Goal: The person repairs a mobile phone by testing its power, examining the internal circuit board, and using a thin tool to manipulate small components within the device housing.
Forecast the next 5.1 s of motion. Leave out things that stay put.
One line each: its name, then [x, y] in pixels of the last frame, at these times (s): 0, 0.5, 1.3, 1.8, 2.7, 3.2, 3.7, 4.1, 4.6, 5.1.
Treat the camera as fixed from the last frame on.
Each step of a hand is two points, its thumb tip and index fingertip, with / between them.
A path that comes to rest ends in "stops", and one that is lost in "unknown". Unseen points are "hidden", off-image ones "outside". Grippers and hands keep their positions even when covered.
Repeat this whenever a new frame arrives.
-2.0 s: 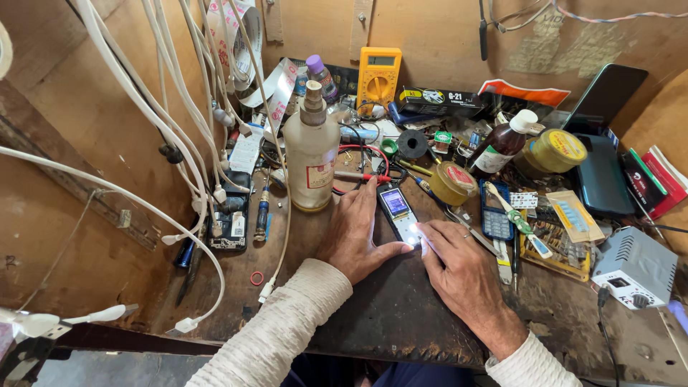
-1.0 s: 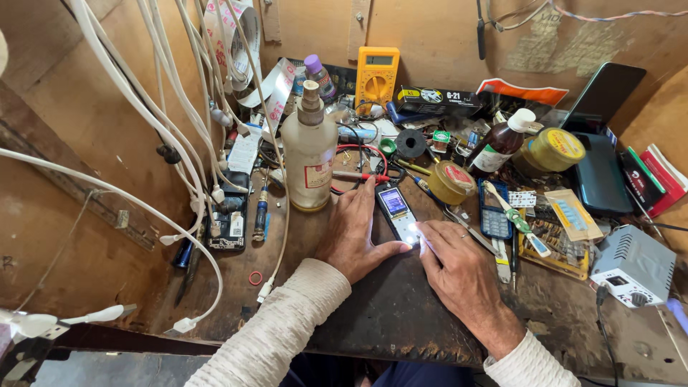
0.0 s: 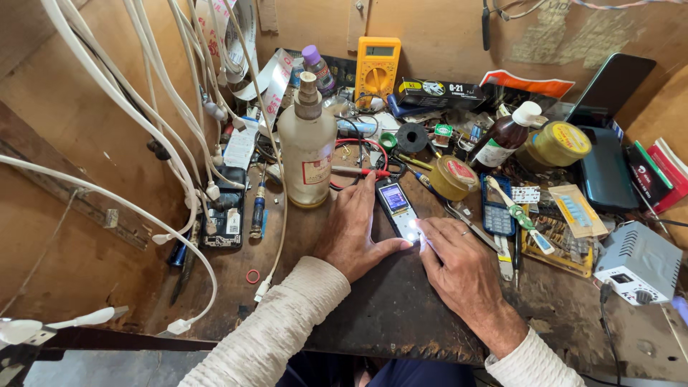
black feature phone body: [400, 211] [400, 212] [408, 219] [410, 224] [410, 224] [410, 224] [408, 217] [413, 220] [408, 221] [408, 218]
green and white toothbrush: [520, 215] [520, 215] [522, 215] hidden hidden [476, 201] [534, 211] [533, 233] [521, 223] [589, 208]
left hand: [407, 248]/[368, 174] [407, 248]/[368, 172] [410, 241]/[378, 176] [395, 204]/[400, 189] [416, 193]/[412, 196] [340, 204]/[323, 182] [419, 260]/[378, 173] [425, 255]/[379, 172] [425, 255]/[368, 173] [427, 250]/[372, 173]
right hand: [424, 240]/[422, 221] [426, 238]/[422, 218] [506, 219]/[511, 213] [527, 223]/[533, 224] unknown

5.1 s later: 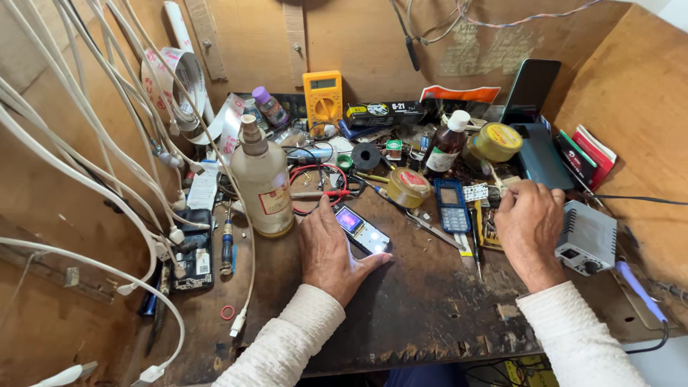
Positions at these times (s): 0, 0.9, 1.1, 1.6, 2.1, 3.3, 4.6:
black feature phone body: [361, 230] [361, 233] [361, 233] [361, 233] [352, 228] [327, 221] [327, 221]
blue phone front cover with keypad: [451, 206] [454, 196] [472, 192] [414, 230] [427, 235] [441, 226] [398, 209]
left hand: [388, 257]/[324, 194] [383, 230]/[326, 183] [352, 215]/[332, 190] [350, 209]/[345, 223] [382, 263]/[384, 218] [351, 228]/[348, 208] [384, 214]/[386, 218]
right hand: [505, 192]/[511, 191] [444, 208]/[471, 213] [470, 196]/[485, 202] [422, 235]/[436, 236] [427, 239]/[441, 243] [437, 230]/[445, 230] [396, 224]/[394, 216]

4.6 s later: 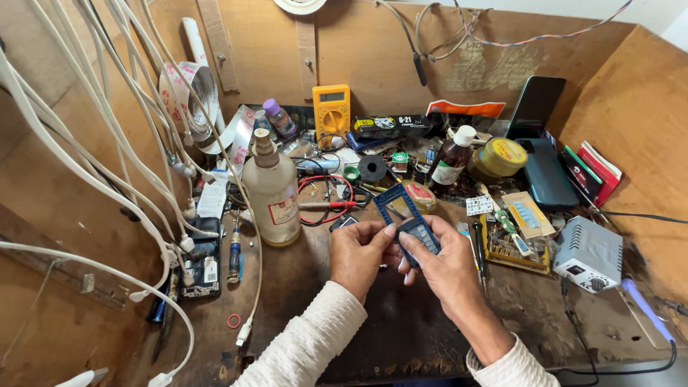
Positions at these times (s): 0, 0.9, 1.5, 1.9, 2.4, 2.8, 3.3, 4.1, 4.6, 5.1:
black feature phone body: [345, 224] [345, 224] [345, 224] [345, 224] [335, 241] [337, 241] [345, 241] [349, 249] [363, 250] [360, 251]
blue phone front cover with keypad: [407, 224] [381, 225] [376, 232] [362, 236] [360, 237] [359, 237] [363, 237] [365, 241] [375, 239] [373, 235]
left hand: [391, 226]/[393, 230] [373, 226]/[380, 225] [321, 235]/[315, 220] [327, 249]/[313, 220] [326, 248]/[312, 220] [330, 238]/[319, 217] [335, 238]/[337, 213] [331, 249]/[338, 216] [348, 238]/[351, 218] [356, 241]/[354, 227]
right hand: [403, 236]/[401, 229] [381, 248]/[395, 216] [374, 249]/[390, 223] [361, 256]/[374, 229] [359, 256]/[372, 231] [360, 258]/[370, 231] [360, 260]/[371, 230] [361, 266]/[368, 239] [383, 249]/[381, 233] [389, 246]/[389, 231]

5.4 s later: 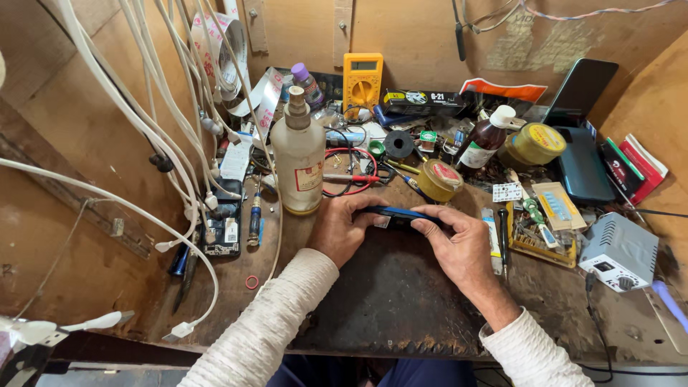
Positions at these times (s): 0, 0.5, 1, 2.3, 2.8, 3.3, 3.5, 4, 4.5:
black feature phone body: [398, 221] [401, 223] [406, 219] [402, 218] [397, 217] [382, 215] [385, 212] [388, 212] [394, 210]
blue phone front cover with keypad: [400, 213] [403, 215] [397, 197] [404, 213] [398, 209] [384, 205] [386, 204] [391, 202] [397, 201]
left hand: [383, 218]/[385, 205] [383, 218]/[385, 202] [396, 213]/[394, 193] [384, 218]/[396, 215] [376, 213]/[381, 195] [360, 209]/[362, 192] [361, 210]/[364, 192] [358, 213]/[360, 187] [357, 195]/[364, 199]
right hand: [414, 223]/[416, 210] [411, 225]/[411, 212] [412, 214]/[414, 190] [408, 223]/[411, 209] [411, 219]/[414, 207] [402, 217]/[409, 200] [401, 218]/[407, 199] [413, 217]/[419, 195] [428, 214]/[430, 196]

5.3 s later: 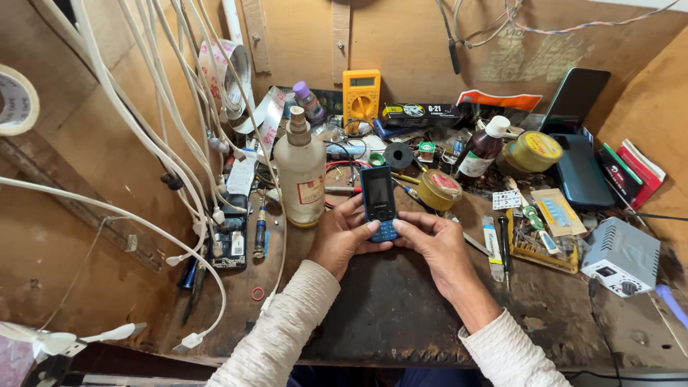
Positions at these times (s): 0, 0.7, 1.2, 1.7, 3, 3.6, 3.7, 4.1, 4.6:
left hand: [378, 225]/[376, 193] [377, 223]/[376, 194] [375, 221]/[382, 200] [372, 217]/[381, 202] [376, 240]/[382, 199] [378, 232]/[383, 201] [376, 228]/[382, 202] [372, 230]/[381, 202] [373, 222]/[381, 202]

